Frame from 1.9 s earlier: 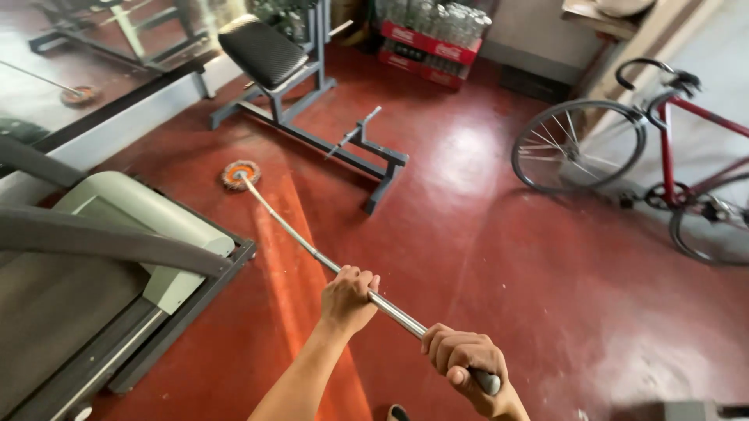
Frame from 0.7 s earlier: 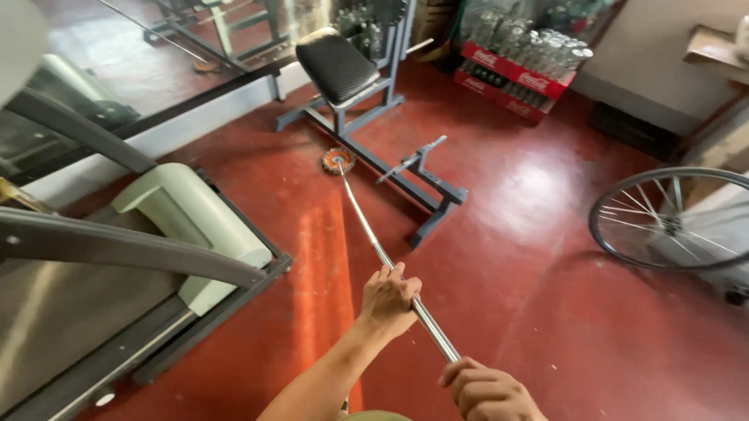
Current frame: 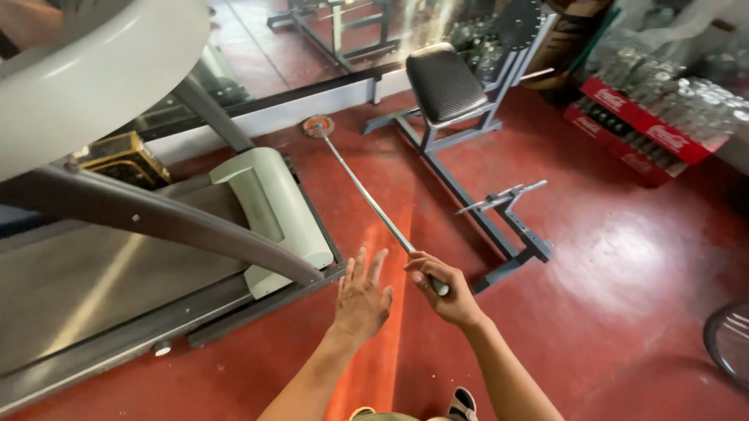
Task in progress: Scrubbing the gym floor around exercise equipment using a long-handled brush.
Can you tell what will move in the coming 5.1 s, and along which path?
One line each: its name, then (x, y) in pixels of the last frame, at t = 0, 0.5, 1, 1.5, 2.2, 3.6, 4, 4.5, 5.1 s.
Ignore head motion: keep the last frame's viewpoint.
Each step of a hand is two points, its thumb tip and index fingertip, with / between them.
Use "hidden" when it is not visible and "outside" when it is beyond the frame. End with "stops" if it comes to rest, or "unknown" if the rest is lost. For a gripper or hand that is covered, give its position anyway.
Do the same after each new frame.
long-handled metal brush mop with round orange head: (373, 205) (476, 158) (509, 130) (508, 142) (527, 143) (525, 139) (520, 130) (493, 141) (508, 162)
left hand: (388, 290)/(386, 249) (458, 244)/(450, 219) (490, 223)/(483, 208) (511, 207)/(500, 186) (510, 213)/(495, 177) (492, 217)/(492, 195) (488, 223)/(488, 204) (468, 241)/(468, 225) (436, 268)/(439, 252)
right hand: (412, 273)/(423, 286) (591, 208)/(580, 225) (593, 167)/(608, 178) (550, 207)/(559, 209) (553, 203)/(571, 207) (546, 193)/(555, 197) (538, 178)/(541, 182) (504, 197)/(517, 202) (516, 231)/(533, 241)

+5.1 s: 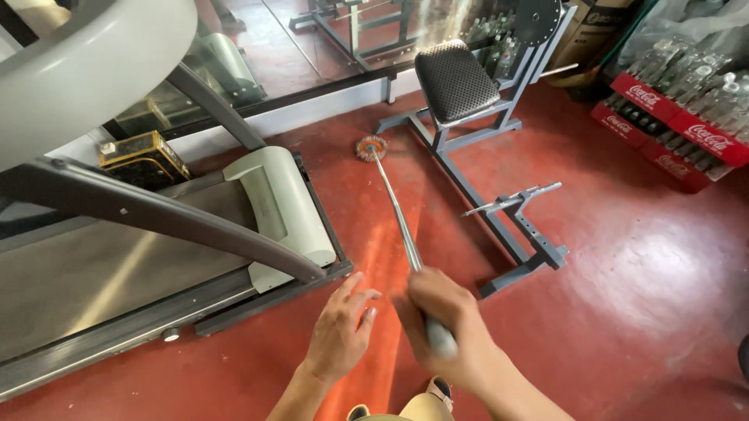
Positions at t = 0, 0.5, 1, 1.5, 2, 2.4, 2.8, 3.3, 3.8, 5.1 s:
long-handled metal brush mop with round orange head: (403, 227) (418, 252) (400, 240) (416, 221) (409, 221) (409, 230) (406, 254) (489, 377) outside outside
left hand: (371, 314)/(376, 297) (365, 316)/(370, 299) (367, 317)/(373, 301) (362, 318)/(368, 302) (359, 322)/(366, 305) (363, 332)/(370, 317) (364, 340)/(376, 321) (463, 383)/(477, 343) outside outside
right hand: (404, 305)/(415, 320) (420, 341)/(430, 363) (387, 311)/(395, 327) (404, 288)/(409, 293) (390, 303)/(395, 309) (394, 328)/(400, 331) (378, 375)/(395, 376) outside outside outside

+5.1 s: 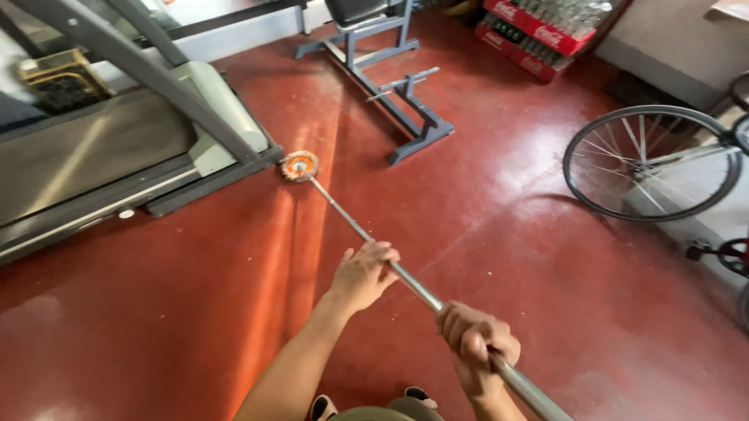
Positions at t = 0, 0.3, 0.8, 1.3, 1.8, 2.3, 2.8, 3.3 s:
long-handled metal brush mop with round orange head: (365, 237) (390, 252) (429, 265) (321, 339) (188, 417) (76, 353) (113, 262) outside
left hand: (397, 275)/(391, 263) (416, 272)/(405, 280) (455, 285)/(455, 293) (359, 326)/(361, 340) (244, 374)/(230, 384) (139, 312)/(126, 320) (128, 261)/(88, 256) (105, 324)/(38, 320)
right hand: (458, 332)/(465, 355) (465, 340)/(466, 338) (576, 334)/(560, 343) (464, 379)/(461, 381) outside (206, 376)/(209, 378) (276, 300)/(272, 308) (109, 288)/(79, 297)

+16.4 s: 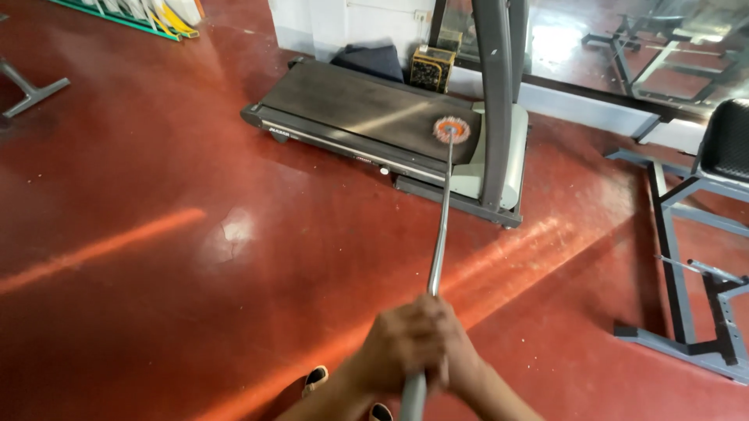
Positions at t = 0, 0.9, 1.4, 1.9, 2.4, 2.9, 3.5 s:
long-handled metal brush mop with round orange head: (439, 255) (342, 230) (255, 279) (228, 280) (201, 239) (156, 214) (183, 215)
left hand: (448, 355)/(441, 359) (374, 320)/(369, 314) (325, 333)/(321, 338) (310, 329)/(308, 333) (279, 283)/(275, 283) (232, 261)/(226, 263) (257, 260)/(252, 262)
right hand: (424, 331)/(420, 334) (309, 352)/(297, 328) (294, 336)/(272, 306) (293, 381)/(276, 377) (224, 363)/(256, 352) (155, 325)/(189, 318) (191, 330)/(225, 320)

